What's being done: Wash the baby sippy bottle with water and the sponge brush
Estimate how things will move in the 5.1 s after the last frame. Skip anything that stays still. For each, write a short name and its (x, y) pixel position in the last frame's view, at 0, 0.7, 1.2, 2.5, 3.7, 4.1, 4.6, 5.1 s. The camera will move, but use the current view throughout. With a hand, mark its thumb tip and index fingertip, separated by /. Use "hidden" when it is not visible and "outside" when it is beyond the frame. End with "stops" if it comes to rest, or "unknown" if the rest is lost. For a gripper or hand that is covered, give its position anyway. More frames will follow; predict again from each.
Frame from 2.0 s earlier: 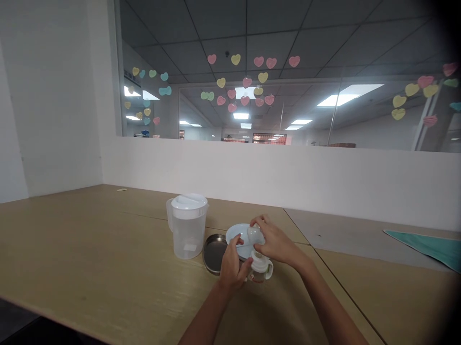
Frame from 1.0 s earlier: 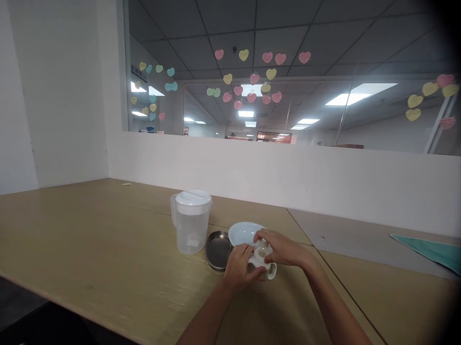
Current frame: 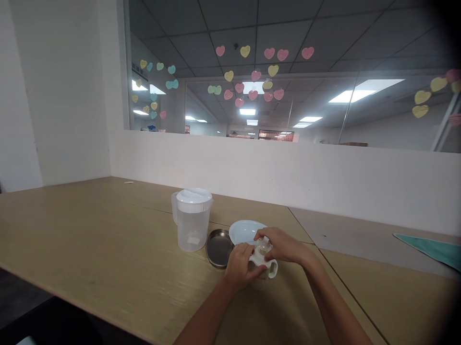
clear dome bottle cap: (264, 245) (265, 246) (266, 245) (265, 227) hidden hidden hidden hidden
white screw collar ring: (261, 256) (262, 258) (262, 258) (257, 252) (256, 248) (257, 251) (264, 254) (266, 232)
clear silicone nipple: hidden hidden hidden (258, 243) (258, 240) (260, 242) (265, 246) (267, 225)
left hand: (267, 267)/(259, 254) (272, 275)/(260, 242) (272, 272)/(260, 240) (265, 265)/(253, 234) (264, 264)/(253, 237) (263, 267)/(253, 236) (266, 271)/(255, 238) (268, 270)/(256, 235)
right hand: (269, 260)/(256, 243) (268, 259)/(257, 233) (269, 255)/(259, 239) (268, 233)/(261, 218) (253, 249)/(251, 243) (261, 260)/(249, 238) (259, 241)/(265, 244) (269, 221)/(265, 218)

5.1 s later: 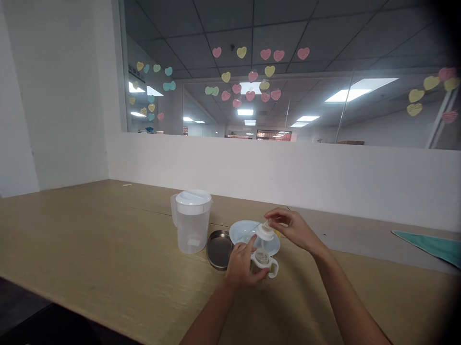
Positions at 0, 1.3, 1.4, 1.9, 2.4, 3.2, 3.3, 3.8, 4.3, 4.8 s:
white screw collar ring: (265, 233) (258, 235) (260, 236) (266, 233) (261, 236) (246, 242) (246, 241) (236, 236) (241, 244) (250, 246)
clear silicone nipple: (267, 225) (264, 230) (266, 232) (272, 231) (264, 228) (249, 234) (249, 234) hidden hidden hidden
clear weighted straw with white ends: (263, 246) (248, 238) (249, 237) (254, 234) (253, 238) (254, 234) (255, 234) (256, 232) (255, 236) (258, 230)
left hand: (268, 271)/(256, 236) (254, 253)/(256, 244) (254, 252)/(257, 247) (252, 249)/(253, 241) (248, 245)/(247, 231) (249, 246)/(245, 232) (249, 247)/(244, 231) (240, 238)/(233, 230) (243, 243)/(239, 240) (212, 229)/(190, 224)
right hand: (269, 221)/(264, 218) (266, 231)/(263, 226) (267, 231)/(264, 226) (273, 229)/(270, 225) (262, 226)/(262, 224) (247, 235)/(241, 221) (247, 233)/(243, 219) (266, 226)/(269, 231) (264, 244)/(265, 240) (269, 227)/(268, 233)

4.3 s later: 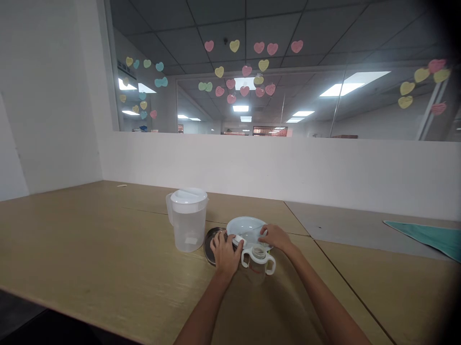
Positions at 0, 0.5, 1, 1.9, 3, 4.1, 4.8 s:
white screw collar ring: (238, 241) (248, 241) stops
translucent pitcher with white lid: (189, 220) (189, 220) (190, 217) (204, 215) (218, 219) (211, 221) (197, 216)
left hand: (240, 240)/(236, 236) (208, 227)/(186, 224) (202, 226)/(172, 226) (210, 228)/(190, 214) (218, 233)/(204, 217) (211, 237)/(189, 222) (205, 230)/(177, 222)
right hand: (261, 240)/(262, 235) (265, 223)/(265, 229) (267, 253)/(262, 259) (267, 254)/(269, 264) (264, 253)/(262, 264) stops

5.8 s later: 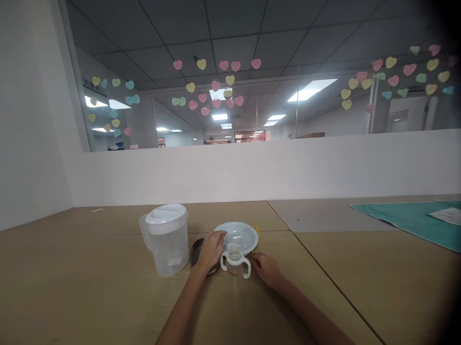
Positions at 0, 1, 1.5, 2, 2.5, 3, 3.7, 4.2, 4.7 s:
clear weighted straw with white ends: hidden hidden hidden hidden (224, 229) (224, 239) (221, 237) (215, 235) (200, 238)
yellow sponge brush with green handle: (258, 237) (257, 243) (257, 243) (257, 242) (262, 243) (271, 229) (253, 231) (243, 243) (250, 234)
left hand: (221, 238)/(225, 235) (236, 239)/(227, 246) unknown
right hand: (252, 259)/(249, 259) (253, 261)/(251, 264) (254, 263)/(251, 264) (252, 261)/(251, 264) (264, 250)/(262, 245) (278, 244)/(274, 241) (265, 240)/(263, 240) (256, 247)/(253, 246) (264, 242)/(260, 241)

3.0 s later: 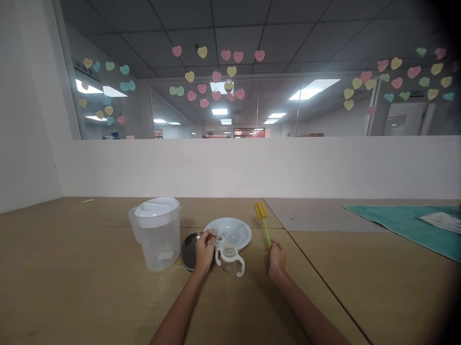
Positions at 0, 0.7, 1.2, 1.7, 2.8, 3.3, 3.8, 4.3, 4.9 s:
clear weighted straw with white ends: (217, 236) (214, 233) (208, 231) (192, 233) (191, 251) stops
yellow sponge brush with green handle: (265, 226) (247, 228) (235, 240) (243, 231) (250, 235) (247, 237) (247, 238) (246, 234) (242, 240)
left hand: (217, 234)/(217, 231) (212, 232)/(214, 231) (208, 231)/(208, 228) (194, 228)/(192, 228) (220, 241)/(221, 243) (224, 245)/(227, 244) (228, 248)/(231, 237) (227, 245)/(228, 234) (219, 243)/(226, 233)
right hand: (271, 242)/(268, 239) (259, 237)/(257, 237) (250, 244)/(246, 243) (257, 240)/(253, 238) (263, 240)/(260, 240) (262, 239)/(260, 241) (263, 241)/(260, 243) (263, 240)/(260, 242) (257, 242)/(255, 244)

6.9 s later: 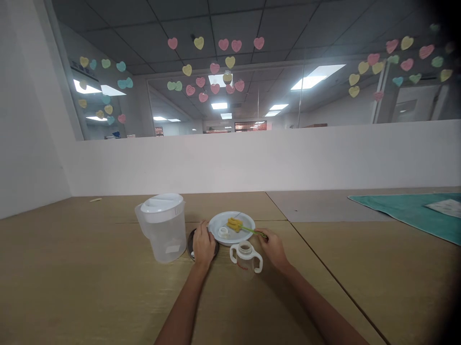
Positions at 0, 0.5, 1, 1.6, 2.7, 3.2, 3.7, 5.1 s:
left hand: (208, 233)/(210, 221) (220, 233)/(222, 232) (222, 235)/(224, 233) (223, 236)/(228, 237) (223, 234)/(221, 233) (214, 233)/(215, 228) (207, 242)/(210, 236) (219, 234)/(214, 222)
right hand: (258, 235)/(253, 231) (257, 231)/(253, 229) (258, 227)/(256, 227) (266, 223)/(265, 231) (268, 222)/(266, 225) (272, 221)/(272, 224) (258, 229)/(256, 227) (263, 225)/(263, 227)

